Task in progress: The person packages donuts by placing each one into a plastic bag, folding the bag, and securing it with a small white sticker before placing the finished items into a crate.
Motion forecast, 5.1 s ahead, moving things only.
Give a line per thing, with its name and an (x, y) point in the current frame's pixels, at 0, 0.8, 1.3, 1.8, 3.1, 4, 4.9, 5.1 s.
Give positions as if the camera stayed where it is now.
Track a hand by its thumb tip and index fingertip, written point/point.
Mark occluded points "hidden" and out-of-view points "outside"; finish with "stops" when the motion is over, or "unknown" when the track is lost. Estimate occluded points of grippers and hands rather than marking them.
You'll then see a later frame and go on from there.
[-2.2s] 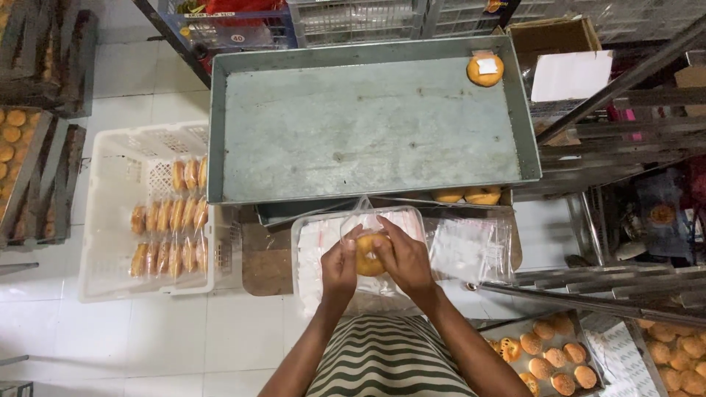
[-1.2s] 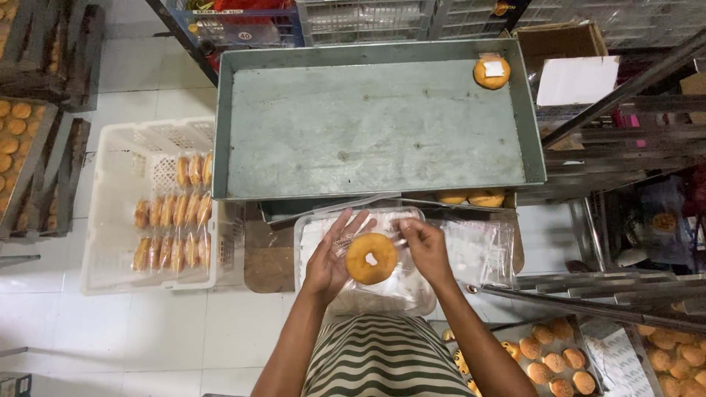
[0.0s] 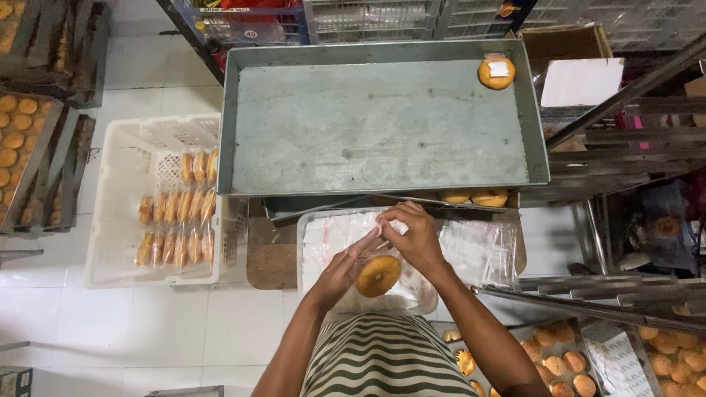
ring donut in clear plastic bag: (378, 275) (365, 271) (364, 260) (374, 258) (379, 263) (339, 273) (182, 231) (198, 240)
left hand: (351, 250)/(369, 229) (321, 241)/(342, 216) (314, 235)/(337, 208) (331, 252)/(348, 242) (374, 275)/(376, 258) (340, 281)/(344, 268) (193, 241)/(177, 231) (197, 244)/(186, 234)
right hand: (382, 224)/(380, 225) (400, 253)/(379, 226) (393, 232)/(377, 234) (410, 235)/(393, 231) (401, 243)/(390, 251) (363, 252)/(367, 253) (362, 249)/(353, 254) (368, 254)/(359, 259)

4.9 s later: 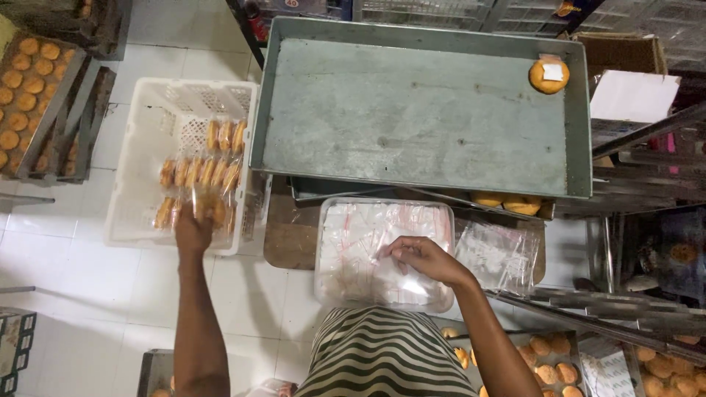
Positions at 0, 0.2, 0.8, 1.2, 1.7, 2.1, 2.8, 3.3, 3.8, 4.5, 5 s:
ring donut in clear plastic bag: (206, 206) (219, 216) stops
clear plastic bag: hidden hidden (407, 258) (407, 258) (411, 260) (416, 258) (416, 260) (421, 258) (425, 243) (420, 243) (418, 235)
left hand: (215, 217)/(200, 205) (217, 220)/(208, 208) (252, 220)/(246, 212) (391, 242)/(396, 220) (392, 235)/(390, 237) (388, 234)/(392, 234) (386, 229)/(391, 221) (374, 228)/(390, 227) (397, 240)/(408, 228) (395, 244)/(385, 244) (394, 240)/(387, 243)
right hand: (393, 251)/(383, 255) (397, 257)/(387, 261) (436, 253)/(428, 252) (444, 266)/(436, 254) (461, 297)/(479, 273) (480, 290)/(496, 285) (460, 264)/(476, 220) (437, 252)/(431, 250) (454, 235)/(437, 232) (533, 152)/(526, 145) (552, 73)/(557, 59)

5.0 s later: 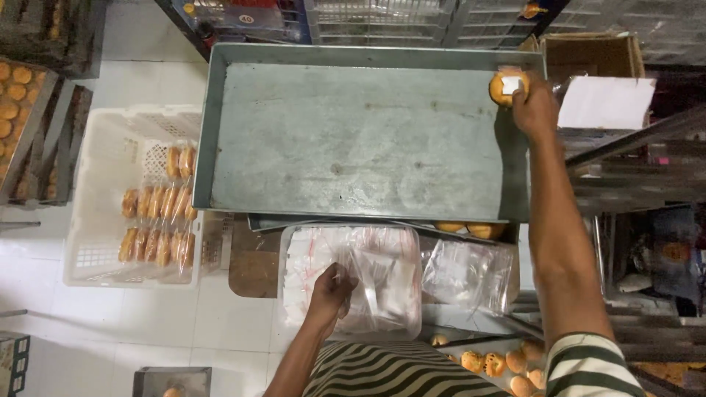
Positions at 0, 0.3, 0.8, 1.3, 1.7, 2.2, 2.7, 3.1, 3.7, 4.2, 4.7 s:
golden donut with white sachet: (509, 87) (503, 91) (491, 102) (490, 108) (483, 113) (443, 165) (330, 298) (340, 293) stops
clear plastic bag: (373, 281) (373, 276) (371, 277) (371, 276) (372, 278) (353, 280) (331, 279) (336, 299) (336, 294) (333, 292) (335, 287)
left hand: (354, 280)/(346, 284) (355, 278)/(345, 277) (355, 274)/(346, 274) (353, 274)/(345, 274) (354, 274)/(353, 265) (327, 270)/(324, 247) (316, 279)/(315, 254) (313, 284)/(322, 275) (335, 292)/(341, 285) (334, 288)/(341, 282) (352, 297)/(350, 304)
right hand: (521, 91)/(526, 76) (513, 89)/(519, 90) (510, 97)/(520, 101) (500, 94)/(510, 105) (483, 106)/(491, 104) (458, 158)/(460, 153) (345, 288)/(332, 273) (352, 286)/(346, 274) (348, 282)/(337, 283) (347, 287)/(341, 290) (356, 287)/(352, 295)

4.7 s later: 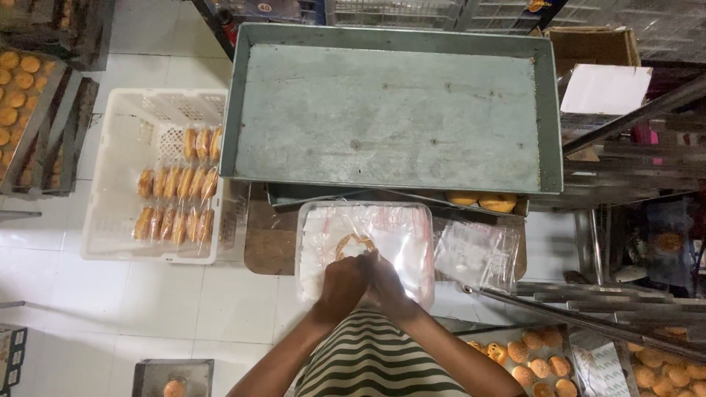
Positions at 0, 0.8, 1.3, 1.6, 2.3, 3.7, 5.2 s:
golden donut with white sachet: (355, 253) (353, 245) (353, 249) (368, 251) (375, 254) (376, 236) (371, 238)
clear plastic bag: (356, 247) (354, 244) (356, 247) (371, 250) (378, 257) (380, 215) (370, 228)
left hand: (371, 260)/(370, 266) (376, 269)/(371, 282) (372, 277)/(377, 271) (376, 260)/(380, 247) (371, 251)/(379, 236) (351, 234)/(358, 196) (319, 208)/(351, 182)
right hand: (373, 253)/(369, 262) (355, 289)/(357, 263) (369, 256)/(362, 259) (372, 257)/(362, 247) (391, 273)/(385, 260) (384, 229)/(381, 210) (411, 200)/(404, 229)

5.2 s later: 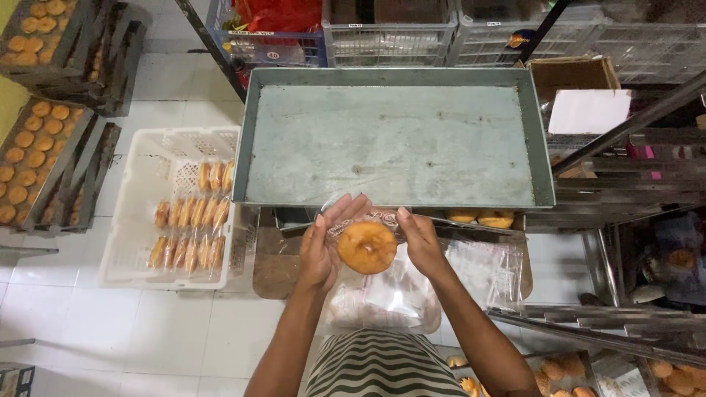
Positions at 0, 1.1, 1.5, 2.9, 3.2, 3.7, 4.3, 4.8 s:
golden donut with white sachet: (367, 246) (364, 252) (369, 255) (350, 250) (355, 243) (361, 250) (359, 255) (361, 239)
clear plastic bag: (366, 237) (364, 242) (368, 243) (351, 243) (355, 239) (361, 244) (359, 248) (361, 237)
left hand: (317, 218)/(347, 194) (344, 229)/(361, 206) (347, 236)/(367, 226) (303, 221)/(327, 194) (309, 223)/(331, 203) (317, 243)/(334, 232) (311, 246)/(313, 258) (329, 247)/(310, 251)
right hand: (404, 210)/(399, 238) (367, 202)/(365, 201) (375, 200)/(372, 200) (382, 222)/(391, 246) (393, 213)/(381, 223) (399, 215)/(385, 206) (405, 226)/(399, 225) (408, 207)/(418, 230)

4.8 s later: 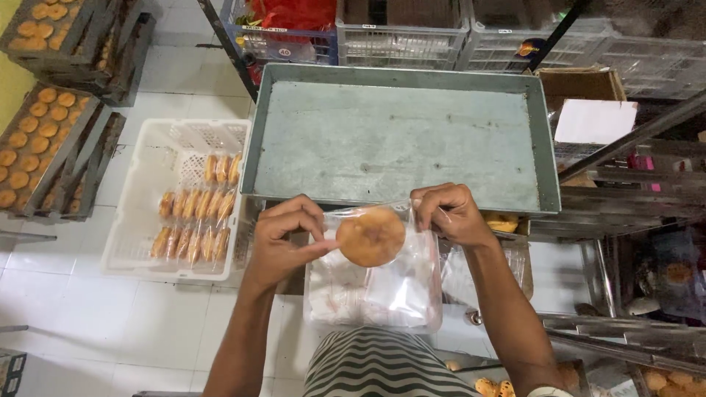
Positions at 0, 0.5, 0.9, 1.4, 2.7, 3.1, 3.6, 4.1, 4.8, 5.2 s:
golden donut with white sachet: (371, 236) (388, 235) (381, 244) (363, 239) (198, 236) (211, 244) stops
clear plastic bag: (371, 234) (385, 233) (384, 240) (368, 233) (198, 234) (211, 242) stops
left hand: (340, 241)/(321, 244) (333, 235)/(320, 209) (381, 263)/(376, 241) (363, 256)/(366, 232) (201, 240)/(193, 237) (214, 250)/(200, 243) (224, 239)/(206, 240) (238, 214)/(222, 203) (285, 204)/(275, 201) (299, 189)/(274, 202)
right hand: (417, 207)/(427, 230) (422, 216)/(448, 240) (406, 221)/(427, 241) (389, 225)/(395, 227) (385, 268)/(383, 275) (396, 276)/(389, 283) (400, 273)/(395, 284) (463, 236)/(464, 264) (480, 311)/(491, 308) (519, 262)/(527, 259)

